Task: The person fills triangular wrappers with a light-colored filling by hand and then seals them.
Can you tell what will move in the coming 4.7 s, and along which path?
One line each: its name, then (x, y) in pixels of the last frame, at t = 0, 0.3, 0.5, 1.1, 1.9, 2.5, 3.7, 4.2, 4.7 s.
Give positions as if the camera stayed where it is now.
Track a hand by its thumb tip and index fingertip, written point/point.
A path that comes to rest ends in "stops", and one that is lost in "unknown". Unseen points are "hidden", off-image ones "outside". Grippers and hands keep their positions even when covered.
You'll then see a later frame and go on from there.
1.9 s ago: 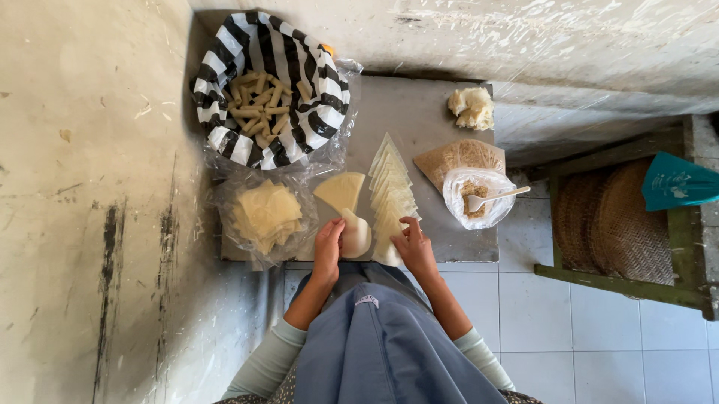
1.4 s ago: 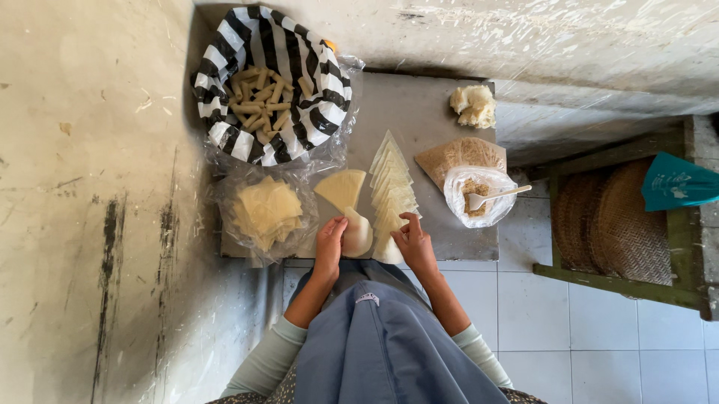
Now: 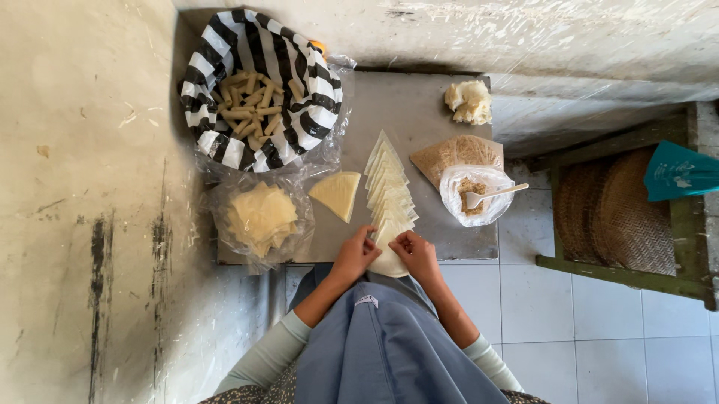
white plastic spoon: (494, 194) (494, 194) (494, 194) (494, 194) (515, 147) (530, 133) (518, 120) (503, 134) (517, 126)
right hand: (391, 244)/(397, 243) (391, 245)/(400, 241) (391, 245)/(403, 238) (482, 201)/(487, 198) (511, 157)/(515, 150) (528, 133)/(521, 129) (521, 129)/(522, 125) (505, 140)/(504, 134) (515, 131)/(517, 127)

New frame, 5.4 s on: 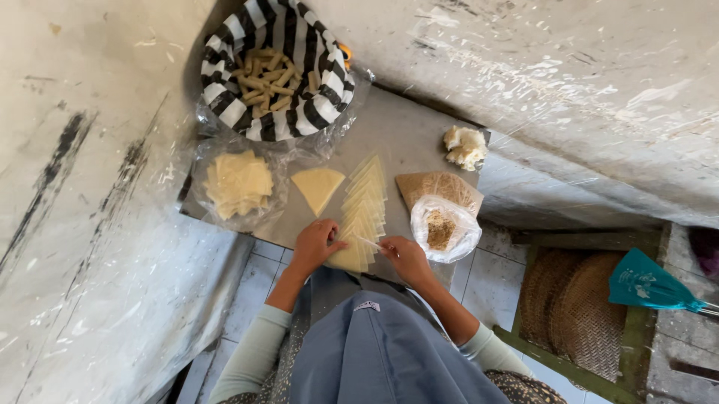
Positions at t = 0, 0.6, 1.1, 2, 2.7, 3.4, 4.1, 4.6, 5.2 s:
white plastic spoon: (375, 245) (368, 247) (370, 241) (368, 232) (378, 220) (378, 223) (385, 219) (369, 238) (369, 231)
left hand: (348, 246)/(334, 234) (344, 252)/(334, 235) (345, 251)/(338, 224) (345, 249)/(346, 219) stops
right hand: (383, 250)/(382, 244) (377, 251)/(377, 247) (379, 244)/(380, 242) (379, 240)/(374, 232) (390, 226)/(386, 217) (381, 226)/(382, 222) (395, 224)/(395, 226) (375, 243)/(377, 240) (372, 235)/(376, 234)

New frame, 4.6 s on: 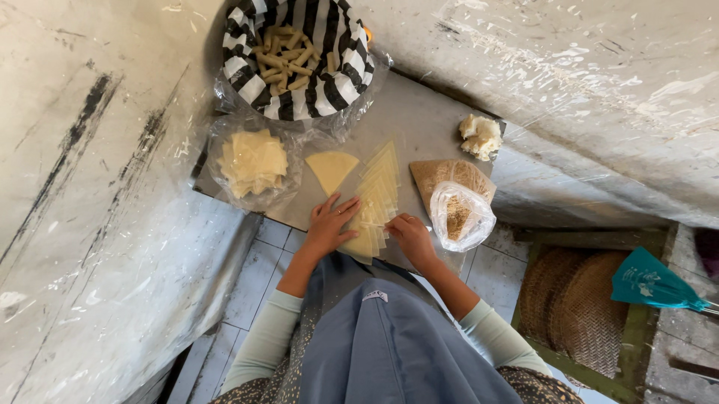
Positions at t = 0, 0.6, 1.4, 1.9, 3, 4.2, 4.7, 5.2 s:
white plastic spoon: (382, 226) (382, 219) (387, 198) (390, 194) (392, 201) (390, 190) (395, 176) (387, 168)
left hand: (357, 237)/(359, 204) (357, 238)/(359, 203) (358, 238)/(359, 204) (356, 238)/(358, 204) (366, 194)/(363, 190) (366, 198)/(370, 171) stops
right hand: (388, 230)/(389, 227) (385, 222)/(389, 221) (393, 201)/(397, 200) (394, 195)/(400, 190) (395, 205)/(403, 202) (397, 194)/(398, 192) (400, 178)/(404, 177) (392, 171)/(396, 169)

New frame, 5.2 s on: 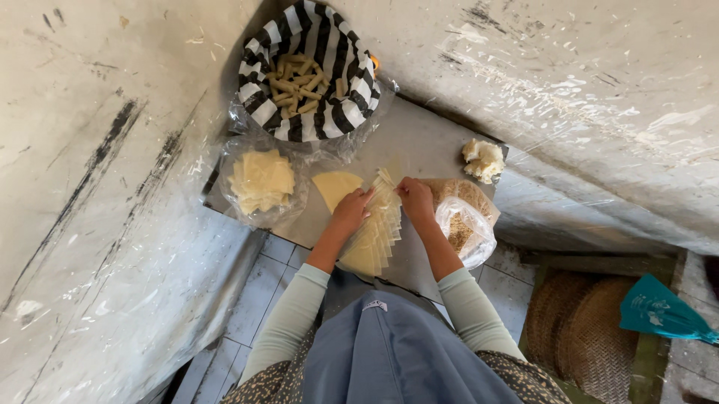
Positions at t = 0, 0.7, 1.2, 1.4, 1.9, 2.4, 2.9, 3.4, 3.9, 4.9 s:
white plastic spoon: (392, 185) (395, 185) (407, 161) (401, 134) (397, 180) (407, 177) (400, 174) (394, 194) (397, 192) (390, 196)
right hand: (396, 189)/(401, 187) (400, 187)/(404, 187) (405, 164)/(412, 165) (408, 138)/(413, 136) (403, 179)/(405, 177) (414, 178)/(410, 173) (411, 174)/(410, 173) (401, 190)/(397, 187) (405, 188)/(403, 186) (397, 191)/(397, 187)

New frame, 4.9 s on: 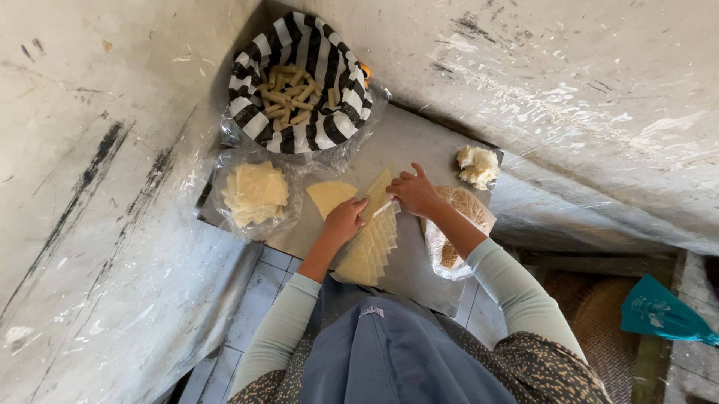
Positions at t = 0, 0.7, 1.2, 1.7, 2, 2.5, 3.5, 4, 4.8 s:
white plastic spoon: (386, 205) (402, 177) (390, 200) (400, 177) (397, 176) (394, 184) (411, 162) (410, 165) (407, 166)
right hand: (393, 200)/(393, 196) (411, 176)/(410, 176) (395, 197)/(394, 195) (410, 174)/(409, 174) (401, 176)/(402, 173) (400, 184)/(396, 180) (420, 161)/(414, 161) (418, 165)/(415, 164) (412, 162)/(412, 163)

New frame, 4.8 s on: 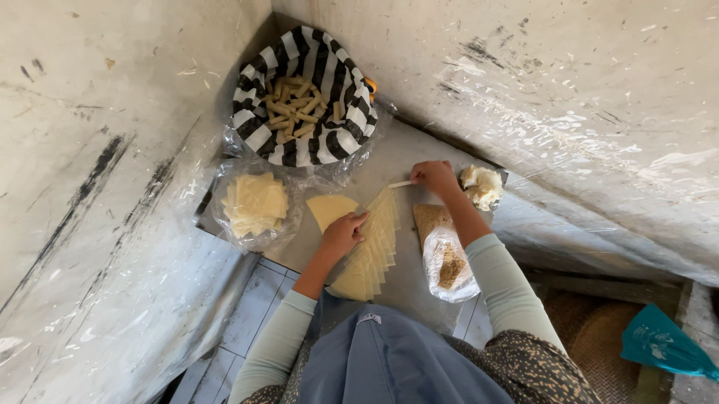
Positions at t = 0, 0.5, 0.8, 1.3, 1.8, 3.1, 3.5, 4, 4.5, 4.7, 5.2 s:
white plastic spoon: (408, 183) (407, 189) (401, 198) (368, 271) (366, 279) (384, 293) (416, 195) (412, 185) (409, 183) (411, 181) (400, 190)
left hand: (363, 241)/(369, 213) (363, 241)/(370, 214) (362, 239)/(368, 214) (345, 250)/(349, 233) (339, 279)/(337, 264) (341, 282)/(336, 271) stops
right hand: (414, 180)/(413, 180) (417, 184)/(416, 185) (416, 201)/(414, 201) (376, 276)/(377, 273) (373, 280)/(373, 278) (390, 298)/(391, 298) (428, 194)/(429, 196) (418, 184)/(418, 183) (417, 178)/(415, 180) (415, 178)/(414, 181) (407, 183)/(408, 185)

